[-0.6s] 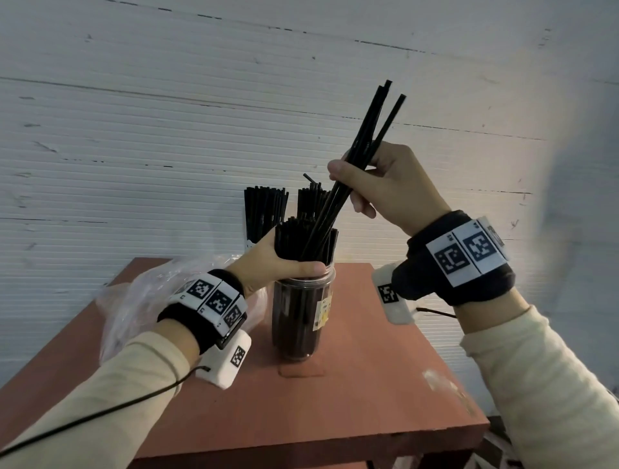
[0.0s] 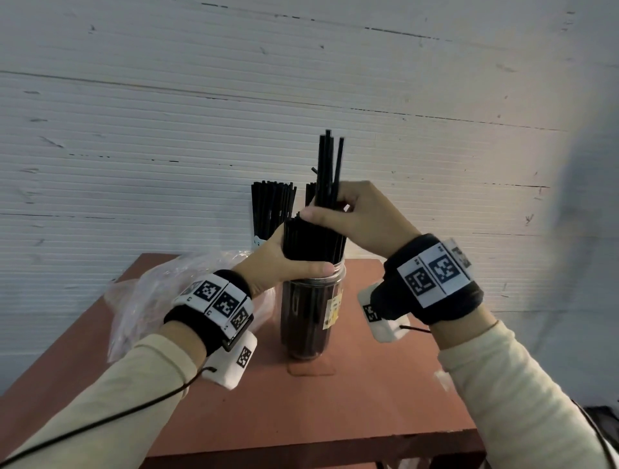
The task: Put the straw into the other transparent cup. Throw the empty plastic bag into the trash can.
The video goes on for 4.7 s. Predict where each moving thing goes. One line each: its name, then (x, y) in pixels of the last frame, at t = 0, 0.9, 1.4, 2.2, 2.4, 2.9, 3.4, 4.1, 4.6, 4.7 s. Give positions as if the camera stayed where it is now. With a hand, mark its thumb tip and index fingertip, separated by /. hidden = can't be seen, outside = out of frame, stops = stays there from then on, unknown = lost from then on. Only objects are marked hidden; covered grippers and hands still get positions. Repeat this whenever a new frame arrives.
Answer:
transparent jar with yellow label: (311, 308) (314, 332) (314, 347) (321, 359) (322, 351) (377, 253) (362, 236) (358, 243) stops
clear plastic bag: (164, 295) (164, 295) (164, 295) (164, 295) (164, 295) (164, 295) (164, 295) (164, 295) (188, 311) (186, 300)
left hand: (334, 268)/(322, 230) (328, 281)/(306, 240) (324, 283)/(298, 240) (317, 288)/(316, 251) (307, 282)/(310, 248) (283, 205)/(245, 187) (286, 219)/(258, 205) (247, 217)/(243, 202) (182, 279)/(210, 255) (172, 261)/(198, 235)
right hand: (303, 209)/(310, 215) (320, 204)/(308, 186) (318, 233)/(311, 199) (314, 266)/(336, 216) (311, 284)/(313, 241) (369, 227)/(394, 212) (353, 216)/(380, 209) (308, 234)/(304, 239) (236, 323)/(235, 317) (237, 315)/(241, 304)

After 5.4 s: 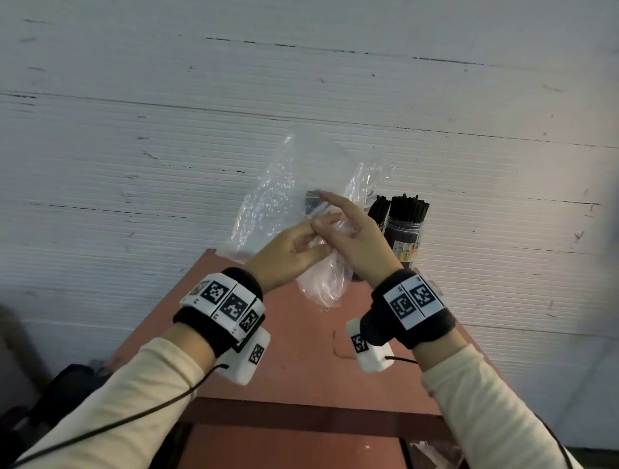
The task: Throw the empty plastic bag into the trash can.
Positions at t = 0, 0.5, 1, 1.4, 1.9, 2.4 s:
clear plastic bag: (305, 213) (321, 245) (327, 244) (326, 236) (324, 253) (321, 236)
left hand: (335, 244)/(343, 214) (279, 228)/(270, 191) (297, 242)/(283, 199) (284, 225)/(274, 201) (286, 240)/(276, 210) (305, 240)/(313, 199)
right hand: (315, 222)/(318, 189) (362, 250)/(370, 202) (349, 246)/(351, 198) (345, 233)/(353, 189) (358, 250)/(360, 213) (308, 235)/(323, 185)

